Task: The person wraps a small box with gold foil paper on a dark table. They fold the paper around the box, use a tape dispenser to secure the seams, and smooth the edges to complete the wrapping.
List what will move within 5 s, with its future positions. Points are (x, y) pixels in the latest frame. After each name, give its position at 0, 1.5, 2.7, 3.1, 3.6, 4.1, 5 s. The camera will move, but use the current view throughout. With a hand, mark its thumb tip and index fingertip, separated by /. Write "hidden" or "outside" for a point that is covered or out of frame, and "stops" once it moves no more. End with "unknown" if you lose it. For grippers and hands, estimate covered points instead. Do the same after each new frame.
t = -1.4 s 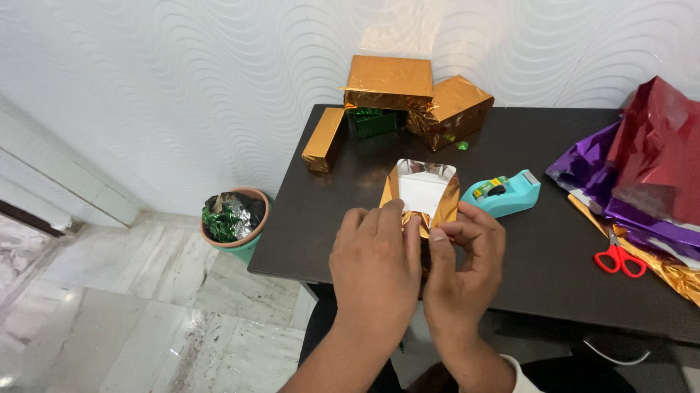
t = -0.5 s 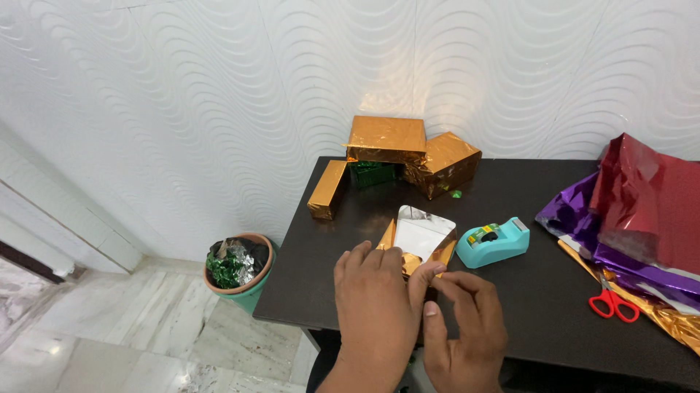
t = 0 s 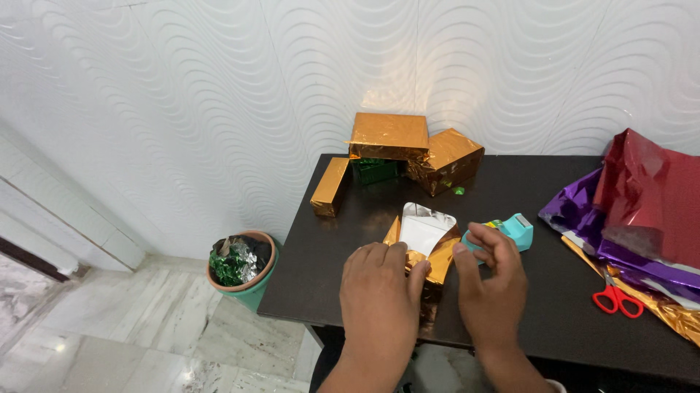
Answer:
small box partly wrapped in gold foil: (421, 257) (427, 276) (423, 261) (429, 258) (439, 252) (438, 252) (423, 259)
left hand: (426, 268)/(405, 253) (411, 252)/(414, 240) (424, 268)/(426, 215) (426, 263)/(437, 229) (452, 259)/(439, 228) (438, 253)/(438, 224) (425, 260)/(428, 229)
right hand: (462, 247)/(471, 231) (423, 311)/(437, 274) (450, 241)/(445, 230) (449, 255)/(449, 231) (449, 249)/(450, 227) (449, 248)/(449, 226) (506, 222)/(498, 212)

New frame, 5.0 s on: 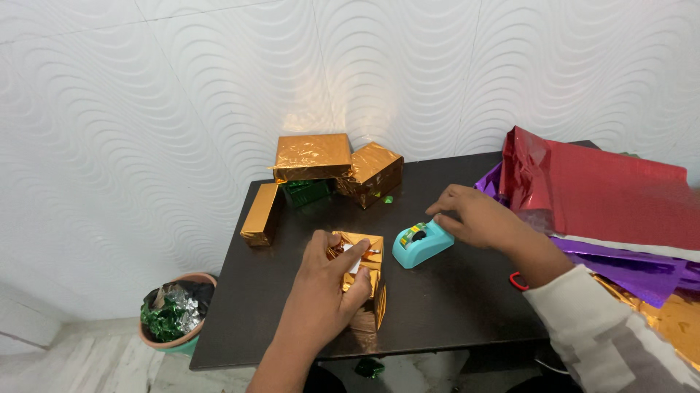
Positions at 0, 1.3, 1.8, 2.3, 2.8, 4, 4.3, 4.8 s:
small box partly wrapped in gold foil: (357, 275) (361, 278) (361, 272) (332, 272) stops
small piece of adhesive tape: hidden (443, 207) (450, 214) (442, 213) (441, 220) (442, 224) (449, 232) (433, 188)
left hand: (364, 274)/(364, 243) (371, 278)/(369, 247) (371, 272)/(369, 241) (396, 243)/(377, 214) (440, 255)/(426, 231) (429, 228)/(420, 237) (426, 234)/(417, 238) (467, 283)/(439, 262)
right hand: (438, 222)/(430, 213) (448, 213)/(454, 211) (457, 212)/(455, 221) (450, 215)/(452, 219) (449, 223)/(451, 223) (450, 221)/(451, 226) (445, 230)/(454, 236) (443, 193)/(440, 194)

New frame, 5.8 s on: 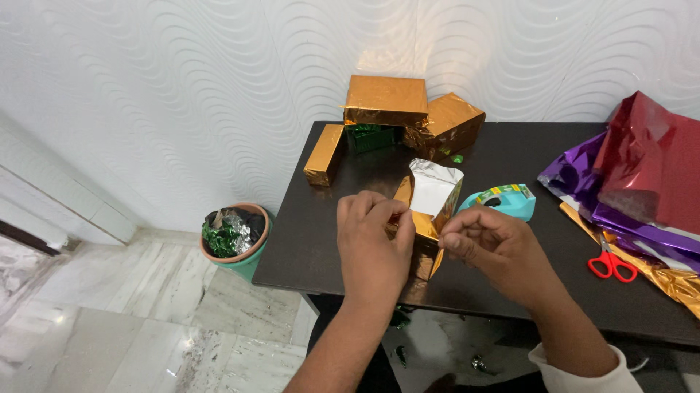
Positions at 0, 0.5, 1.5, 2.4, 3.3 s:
small box partly wrapped in gold foil: (424, 218) (424, 218) (418, 204) (418, 207) (420, 213)
small piece of adhesive tape: (442, 240) (439, 231) (443, 196) hidden hidden
left hand: (406, 214)/(401, 211) (414, 226)/(412, 213) (431, 255)/(425, 221) (436, 260)/(430, 220) (430, 257)/(427, 220)
right hand: (450, 238)/(447, 238) (447, 233)/(442, 232) (441, 201)/(431, 193) (436, 211)/(417, 203) (408, 197)/(394, 185)

